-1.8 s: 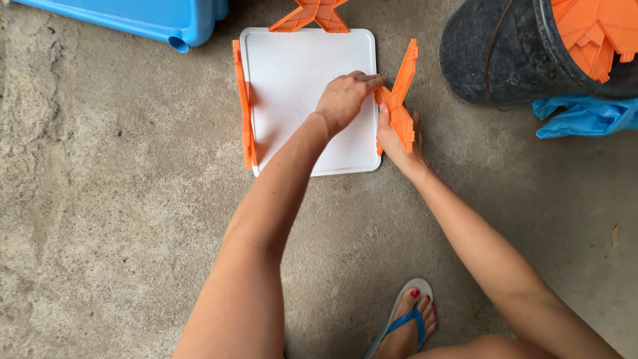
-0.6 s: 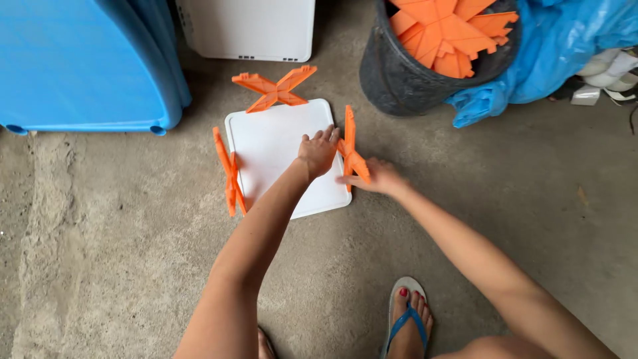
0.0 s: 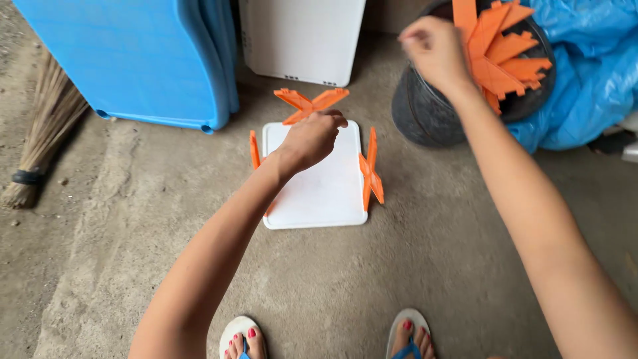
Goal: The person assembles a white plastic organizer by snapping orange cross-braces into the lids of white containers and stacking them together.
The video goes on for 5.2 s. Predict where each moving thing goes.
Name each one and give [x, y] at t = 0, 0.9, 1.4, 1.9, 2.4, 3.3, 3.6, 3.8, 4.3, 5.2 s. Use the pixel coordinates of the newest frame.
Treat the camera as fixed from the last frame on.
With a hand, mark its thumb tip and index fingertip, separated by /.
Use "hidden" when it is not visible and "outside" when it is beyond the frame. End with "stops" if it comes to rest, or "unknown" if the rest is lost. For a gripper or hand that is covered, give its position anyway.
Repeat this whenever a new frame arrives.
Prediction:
white square plastic panel: [301, 38] [299, 28] [295, 72] [287, 146] [200, 195] [222, 204] [221, 204] [223, 198] [222, 195] [120, 253]
orange cross-brace: [256, 160] [256, 160] [256, 160] [256, 160] [256, 160] [240, 192] [249, 186] [248, 183] [254, 182] [246, 183]
left hand: [327, 133]/[343, 127] [242, 145]/[253, 133] [210, 110]/[206, 97] [200, 93]/[213, 94] [191, 107]/[176, 83] [219, 162]/[231, 150] [232, 174]/[238, 160] [239, 200]/[236, 166] [241, 206]/[251, 187] [241, 206]/[261, 190]
right hand: [411, 39]/[411, 36] outside unknown

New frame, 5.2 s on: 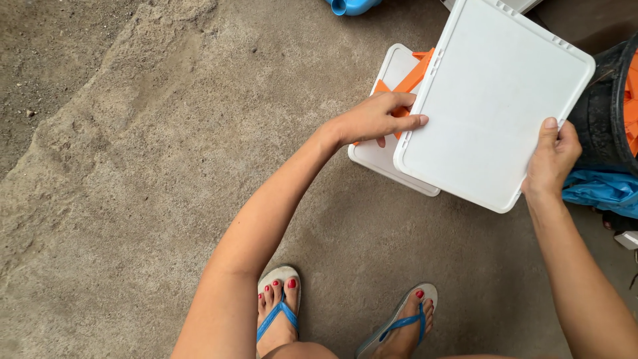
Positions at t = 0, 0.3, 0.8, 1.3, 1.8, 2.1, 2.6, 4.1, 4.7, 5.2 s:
white square plastic panel: [494, 102] [472, 103] [472, 104] [472, 93] [469, 95] [475, 96] [468, 93] [471, 100] [459, 106] [421, 111]
orange cross-brace: [401, 98] [398, 86] [398, 87] [393, 116] [391, 115] [390, 118] [386, 119] [381, 109] [374, 93] hidden
left hand: [425, 120]/[421, 115] [418, 110]/[412, 114] [421, 108]/[408, 122] [418, 68]/[414, 53] [410, 52]/[425, 58] [413, 53]/[427, 61] [405, 49]/[426, 59] [400, 138]/[386, 107] [394, 122]/[378, 100] [414, 28]/outside
right hand: [550, 119]/[538, 118] [532, 120]/[533, 118] [490, 24]/outside [454, 12]/outside [476, 3]/outside outside outside [460, 12]/[465, 27] [482, 26]/[481, 9] [505, 59]/[492, 58]

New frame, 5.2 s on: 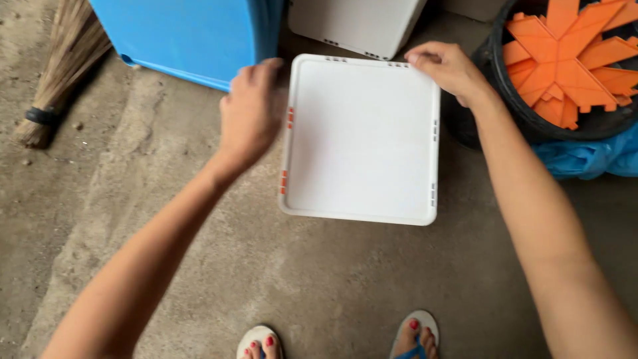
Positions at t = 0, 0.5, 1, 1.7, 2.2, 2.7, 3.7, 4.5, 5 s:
white square plastic panel: [329, 203] [341, 207] [332, 208] [345, 193] [340, 237] [342, 210] stops
white square plastic panel: [361, 140] [354, 129] [306, 137] [317, 115] [339, 144] [371, 146] [373, 141] [351, 137] [349, 137]
orange cross-brace: hidden hidden hidden hidden hidden [373, 198] [378, 194] [398, 190] [394, 192]
orange cross-brace: hidden hidden [313, 218] [306, 198] [317, 216] [333, 194] hidden hidden hidden
left hand: [277, 100]/[272, 66] [295, 178]/[295, 180] [225, 133]/[231, 125] [306, 196]/[267, 177] [314, 193]/[274, 161] [367, 225]/[375, 204] [360, 211]/[376, 197] [391, 190]/[407, 163] [390, 194]/[406, 168]
right hand: [411, 61]/[407, 61] [412, 94]/[401, 93] [383, 174]/[386, 142] [375, 174]/[388, 142] [356, 209]/[374, 176] [352, 204]/[371, 182] [358, 201]/[375, 177] [402, 180]/[405, 164] [400, 183]/[399, 171]

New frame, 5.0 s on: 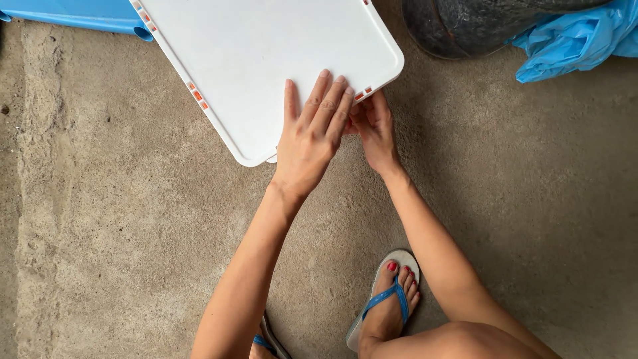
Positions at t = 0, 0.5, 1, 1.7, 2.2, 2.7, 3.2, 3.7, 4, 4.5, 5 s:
white square plastic panel: [272, 160] [272, 160] [272, 160] [272, 160] [272, 160] [285, 128] [279, 144] [279, 144] [279, 144] [304, 149] [338, 146]
white square plastic panel: [267, 55] [269, 53] [268, 51] [293, 51] [291, 40] [294, 6] [280, 11] [276, 15] [278, 18] [284, 16] [312, 26]
orange cross-brace: [352, 118] [351, 116] [352, 116] [337, 123] [325, 129] hidden hidden hidden hidden hidden hidden
orange cross-brace: hidden hidden hidden hidden hidden [230, 85] [250, 112] [247, 106] [254, 107] [252, 117] [277, 128]
left hand: [340, 123]/[350, 85] [337, 125]/[349, 89] [333, 127]/[348, 88] [282, 90]/[277, 39] [259, 88]/[248, 42] [170, 43]/[182, 20] [188, 62]/[225, 78] [195, 62]/[228, 80] [196, 61]/[228, 81] [181, 39]/[135, 2] [229, 18]/outside
right hand: [355, 105]/[352, 88] [352, 108]/[347, 87] [354, 109]/[347, 90] [372, 92]/[346, 101] [377, 85]/[356, 95] [416, 2]/[392, 14] [286, 89]/[260, 44] [261, 110]/[228, 80] [286, 126]/[272, 110] [410, 81]/[406, 66] outside

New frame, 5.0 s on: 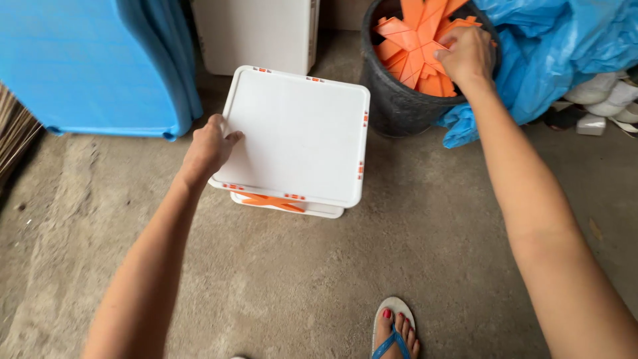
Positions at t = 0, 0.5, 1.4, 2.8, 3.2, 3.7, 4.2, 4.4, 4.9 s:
white square plastic panel: [314, 208] [311, 237] stops
white square plastic panel: [292, 137] [279, 169] stops
orange cross-brace: [269, 201] [267, 241] stops
orange cross-brace: [421, 42] [369, 27] [260, 63] [258, 81] stops
orange cross-brace: hidden hidden [365, 33] [365, 33] [405, 33] [426, 39] [416, 107] [412, 132] [422, 152]
left hand: [241, 135]/[222, 123] [223, 185]/[207, 167] [237, 95]/[239, 87] [233, 106]/[232, 101] [306, 168]/[309, 147] [349, 138]/[349, 125] [377, 123]/[379, 126] [382, 147]/[385, 146] [391, 166]/[397, 164]
right hand: [438, 58]/[447, 44] [389, 42]/[387, 28] [281, 77]/[284, 69] [286, 103]/[287, 90] [400, 55]/[421, 26] [433, 51]/[450, 41] [444, 123]/[431, 117] [439, 144]/[429, 138] [509, 185]/[442, 170]

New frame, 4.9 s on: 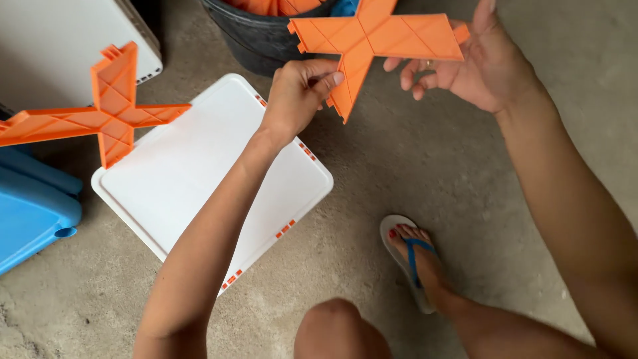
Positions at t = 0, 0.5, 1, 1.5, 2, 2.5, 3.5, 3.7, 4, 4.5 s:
white square plastic panel: hidden hidden [301, 202] [301, 202] [301, 202] [301, 202] [301, 202] [302, 204] [242, 234] [269, 226]
white square plastic panel: [212, 182] [212, 182] [212, 182] [212, 182] [212, 182] [212, 182] [227, 175] [227, 171] [154, 169] [207, 159]
orange cross-brace: hidden [267, 234] [267, 234] [267, 234] [267, 234] [267, 234] [267, 234] [272, 233] [256, 180] hidden
orange cross-brace: [115, 120] [115, 120] [115, 120] [115, 120] [115, 120] [115, 120] [115, 120] [103, 100] outside [136, 210]
orange cross-brace: [365, 36] [359, 59] [313, 68] [289, 60] [286, 64] [286, 68] [284, 69] [279, 66] [117, 34] [97, 88]
orange cross-brace: hidden hidden hidden hidden hidden hidden outside outside outside [299, 32]
left hand: [340, 73]/[343, 69] [329, 98]/[334, 91] [249, 132]/[249, 114] [248, 129]/[246, 113] [247, 129]/[246, 114] [245, 124]/[247, 110] [149, 203]/[123, 220] [154, 206]/[162, 206] [143, 231]/[145, 221] [295, 191]/[315, 190]
right hand: [483, 5]/[398, 40] [341, 75]/[342, 84] [298, 87]/[305, 95] [280, 79]/[277, 67] [277, 85]/[275, 73] [274, 94]/[274, 89] outside outside outside [303, 68]/[291, 43]

